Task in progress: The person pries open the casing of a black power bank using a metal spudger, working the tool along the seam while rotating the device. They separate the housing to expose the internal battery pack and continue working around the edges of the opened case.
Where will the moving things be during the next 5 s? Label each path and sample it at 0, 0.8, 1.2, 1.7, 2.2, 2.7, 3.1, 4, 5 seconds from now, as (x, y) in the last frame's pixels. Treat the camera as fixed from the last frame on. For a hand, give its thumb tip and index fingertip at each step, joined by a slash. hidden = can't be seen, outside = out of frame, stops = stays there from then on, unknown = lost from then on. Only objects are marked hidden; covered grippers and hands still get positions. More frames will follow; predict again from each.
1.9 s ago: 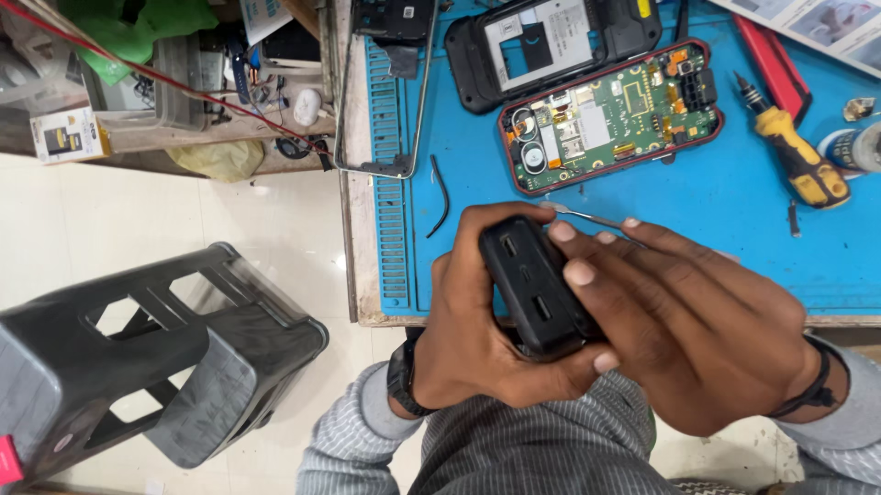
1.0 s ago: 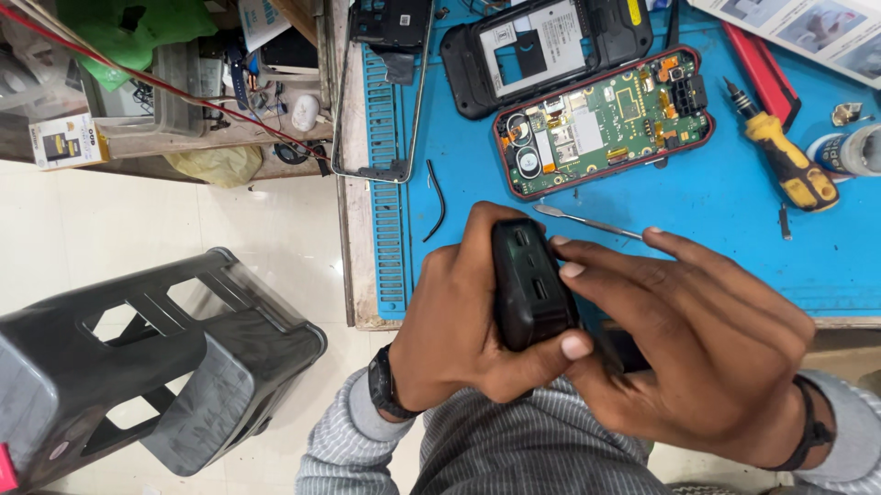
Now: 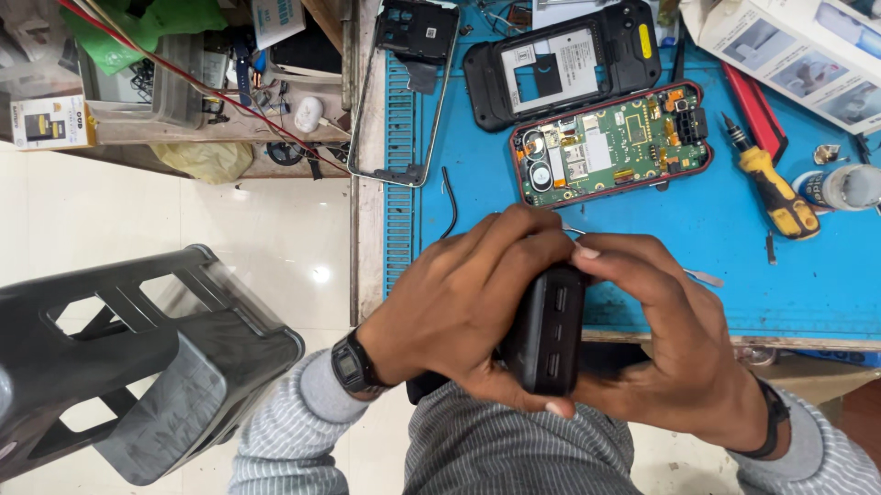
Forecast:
black power bank: (551, 330) (539, 385) (533, 392) (530, 384) (467, 335) (446, 331) (473, 349) (551, 405) (587, 376)
metal spudger: (695, 275) (695, 275) (695, 275) (695, 275) (616, 245) (618, 251) (736, 290) (730, 450) (740, 387)
left hand: (571, 413)/(556, 233) (557, 448)/(564, 318) (530, 427)/(563, 326) (513, 422)/(561, 319) (417, 346)/(513, 292) (397, 350)/(492, 295) (440, 391)/(543, 316) (525, 461)/(595, 376) (596, 416)/(634, 346)
right hand: (544, 375)/(597, 254) (581, 383)/(591, 328) (595, 358)/(590, 342) (600, 363)/(593, 341) (641, 271)/(637, 241) (648, 278)/(633, 241) (703, 268)/(693, 269) outside/(838, 481) (796, 440)/(742, 395)

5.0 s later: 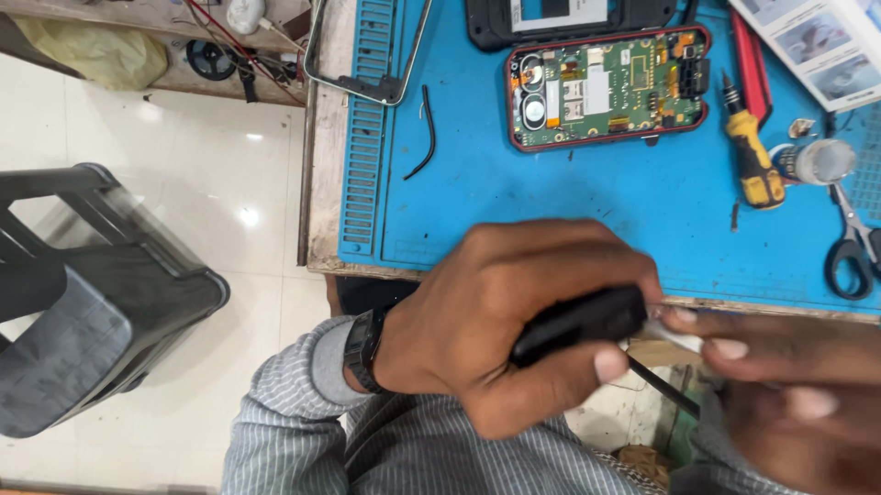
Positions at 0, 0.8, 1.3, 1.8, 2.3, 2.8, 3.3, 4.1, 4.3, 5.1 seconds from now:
black power bank: (578, 325) (583, 320) (586, 315) (584, 311) (580, 306) (576, 318) (572, 332) (583, 336) (587, 336) (588, 317)
metal spudger: (691, 342) (766, 334) (760, 357) (672, 325) (673, 290) (796, 403) (695, 364) (709, 362) (689, 344) (703, 378)
left hand: (588, 365)/(628, 296) (599, 367)/(628, 299) (618, 363)/(647, 296) (624, 378)/(630, 293) (596, 407)/(624, 260) (551, 436)/(626, 271) (535, 466)/(604, 287) outside/(606, 287) outside/(616, 284) (573, 487)/(606, 259)
right hand: (731, 390)/(699, 349) (783, 343)/(818, 324) (758, 383)/(755, 367) (724, 421)/(720, 370) (667, 349)/(702, 339) (799, 425)/(772, 371) (761, 452)/(780, 433) (773, 413)/(812, 394) (763, 395)/(804, 381) (675, 394)/(722, 396)

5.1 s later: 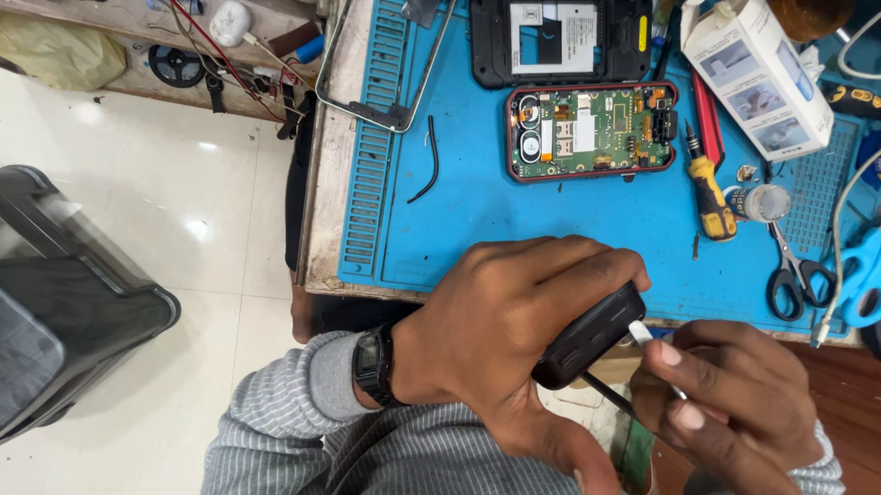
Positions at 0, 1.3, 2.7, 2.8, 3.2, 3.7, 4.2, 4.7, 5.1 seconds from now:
black power bank: (592, 337) (564, 389) (572, 388) (575, 385) (579, 390) (582, 388) (576, 374) (533, 288) (526, 304)
metal spudger: (679, 392) (802, 365) (655, 394) (642, 397) (657, 387) (650, 383) (650, 362) (582, 275) (582, 286)
left hand: (584, 494)/(606, 285) outside/(589, 333) (561, 494)/(593, 335) outside/(603, 330) (572, 494)/(593, 329) outside/(590, 333) outside/(588, 320) (512, 419)/(551, 220) (519, 485)/(552, 240)
right hand: (652, 408)/(698, 407) (852, 357)/(776, 350) (684, 413)/(672, 363) (689, 440)/(667, 376) (728, 438)/(691, 379) (720, 404)/(683, 368) (704, 387)/(677, 341) (639, 298)/(629, 253) (631, 301)/(625, 254)

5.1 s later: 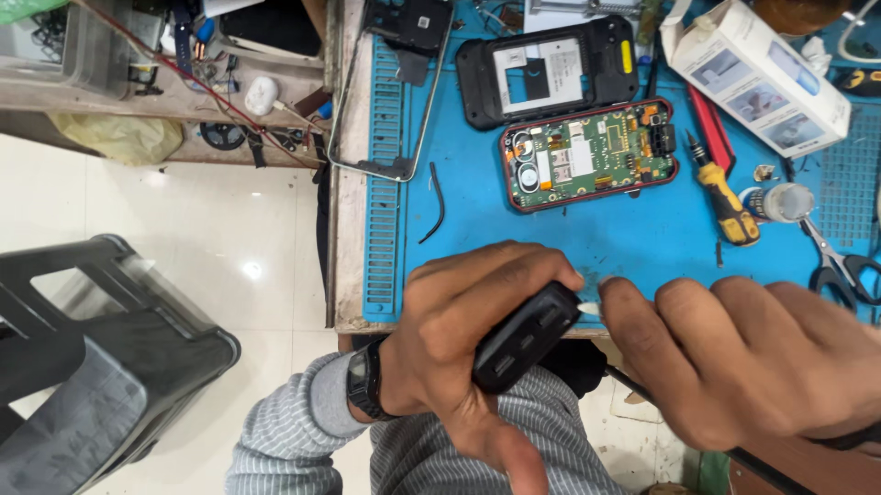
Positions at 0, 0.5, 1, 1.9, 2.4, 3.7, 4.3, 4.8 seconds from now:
black power bank: (526, 337) (530, 345) (549, 348) (571, 371) (576, 365) (588, 346) (574, 341) (588, 354)
metal spudger: (591, 309) (591, 320) (613, 335) (646, 359) (639, 360) hidden (721, 336) (654, 359)
left hand: outside/(547, 271) outside/(556, 279) outside/(579, 308) outside/(592, 313) outside/(592, 315) outside/(612, 295) outside/(593, 300) outside/(603, 301)
right hand: (642, 321)/(630, 275) (632, 327)/(638, 281) (694, 339)/(632, 289) (705, 366)/(685, 352) (705, 401)/(663, 350) (670, 397)/(671, 372) (735, 340)/(714, 297) (754, 392)/(694, 344)

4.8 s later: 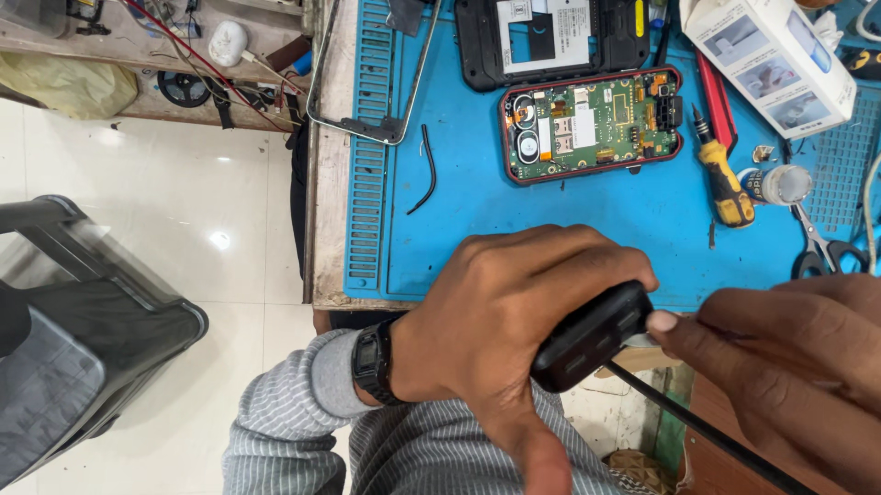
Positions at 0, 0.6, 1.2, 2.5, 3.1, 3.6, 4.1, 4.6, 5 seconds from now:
black power bank: (592, 337) (599, 345) (603, 346) (576, 338) (588, 328) (601, 339) (608, 344) (594, 329) (598, 331)
metal spudger: (643, 340) (638, 347) (629, 347) (730, 321) (765, 421) (746, 396) (760, 382) (739, 373) (708, 388)
left hand: outside/(605, 281) outside/(605, 291) outside/(607, 289) outside/(590, 287) (513, 491)/(596, 285) outside/(619, 293) outside/(628, 298) outside/(622, 278) outside/(606, 280)
right hand: (738, 373)/(686, 325) (675, 379)/(620, 307) (632, 371)/(639, 306) (668, 284)/(674, 287) (728, 418)/(768, 402) (728, 430)/(717, 392) (745, 414)/(742, 379) (743, 370)/(746, 354) (710, 419)/(719, 393)

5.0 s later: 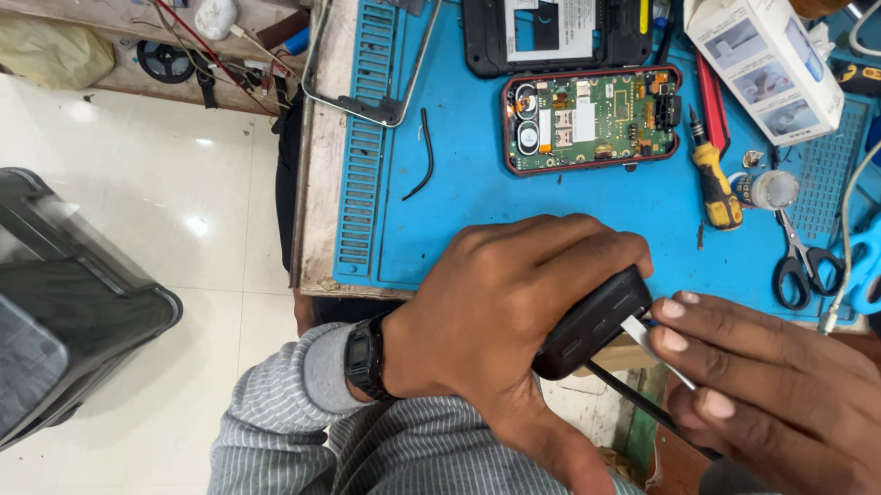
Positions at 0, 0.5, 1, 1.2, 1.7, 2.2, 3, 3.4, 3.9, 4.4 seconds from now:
black power bank: (593, 323) (594, 338) (598, 331) (598, 330) (614, 322) (616, 351) (605, 334) (606, 321) (591, 291) (532, 231)
metal spudger: (691, 385) (732, 350) (705, 415) (706, 414) (703, 397) (761, 340) (682, 441) (676, 417) (694, 346) (762, 304)
left hand: outside/(602, 273) outside/(620, 294) outside/(612, 287) outside/(619, 283) outside/(610, 272) outside/(630, 287) outside/(623, 280) (588, 493)/(625, 272) (573, 448)/(613, 257) (452, 274)/(587, 180)
right hand: (691, 415)/(703, 390) (747, 355)/(723, 336) (710, 429)/(740, 421) (711, 403)/(734, 390) (673, 436)/(674, 398) (735, 343)/(734, 311) (691, 428)/(667, 378) (659, 402)/(647, 385) (727, 364)/(734, 320) (770, 309)/(752, 290)

